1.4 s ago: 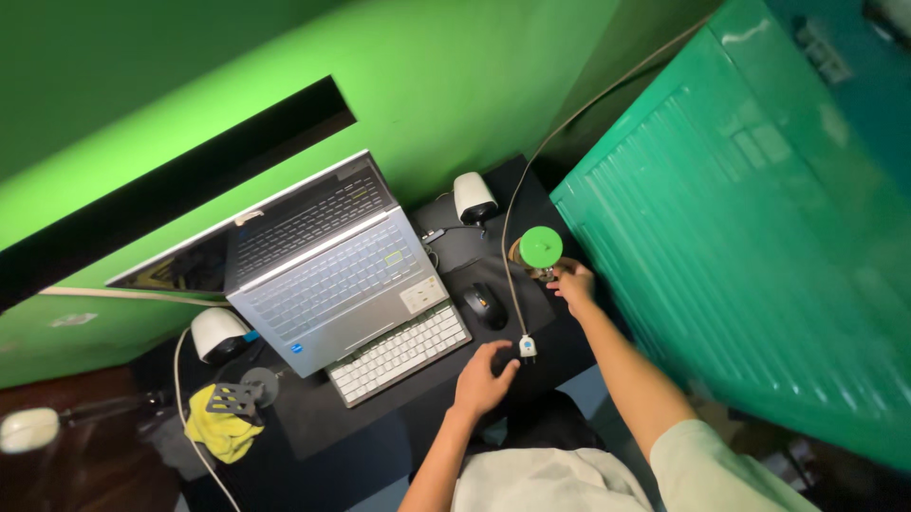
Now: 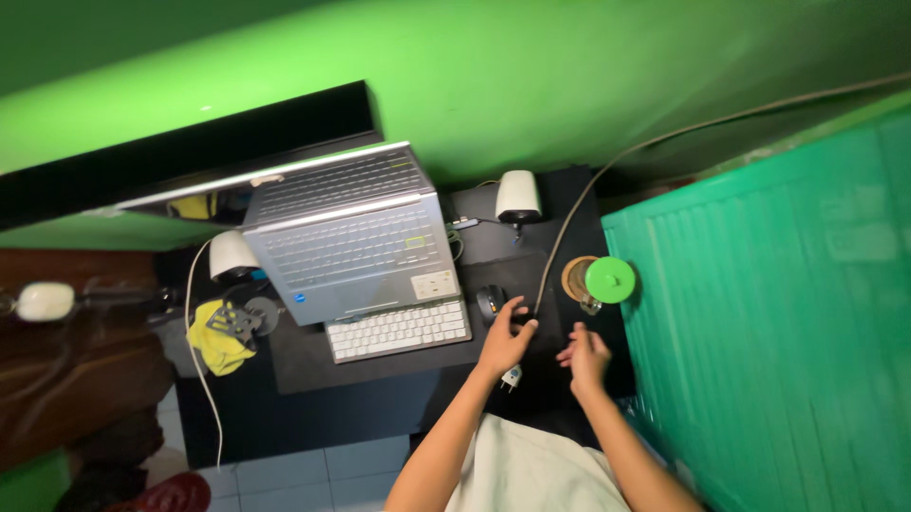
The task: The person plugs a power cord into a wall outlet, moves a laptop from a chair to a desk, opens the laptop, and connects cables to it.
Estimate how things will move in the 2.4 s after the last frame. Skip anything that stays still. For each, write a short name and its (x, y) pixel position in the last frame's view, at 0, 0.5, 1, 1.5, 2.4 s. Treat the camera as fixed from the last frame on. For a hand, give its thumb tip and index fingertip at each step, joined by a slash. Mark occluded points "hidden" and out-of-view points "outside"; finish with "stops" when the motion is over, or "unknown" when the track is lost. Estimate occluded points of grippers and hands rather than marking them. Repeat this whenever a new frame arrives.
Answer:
small silver USB hub with cable: (464, 223) (464, 223) (464, 223) (452, 202) (454, 205)
left hand: (533, 325)/(521, 299) (469, 309)/(458, 285) (457, 301)/(441, 273) (447, 279)/(431, 224) (448, 276)/(430, 221)
right hand: (577, 312)/(568, 324) (533, 220)/(513, 228) (500, 219)/(494, 227) (463, 198)/(455, 202) (460, 205)/(455, 203)

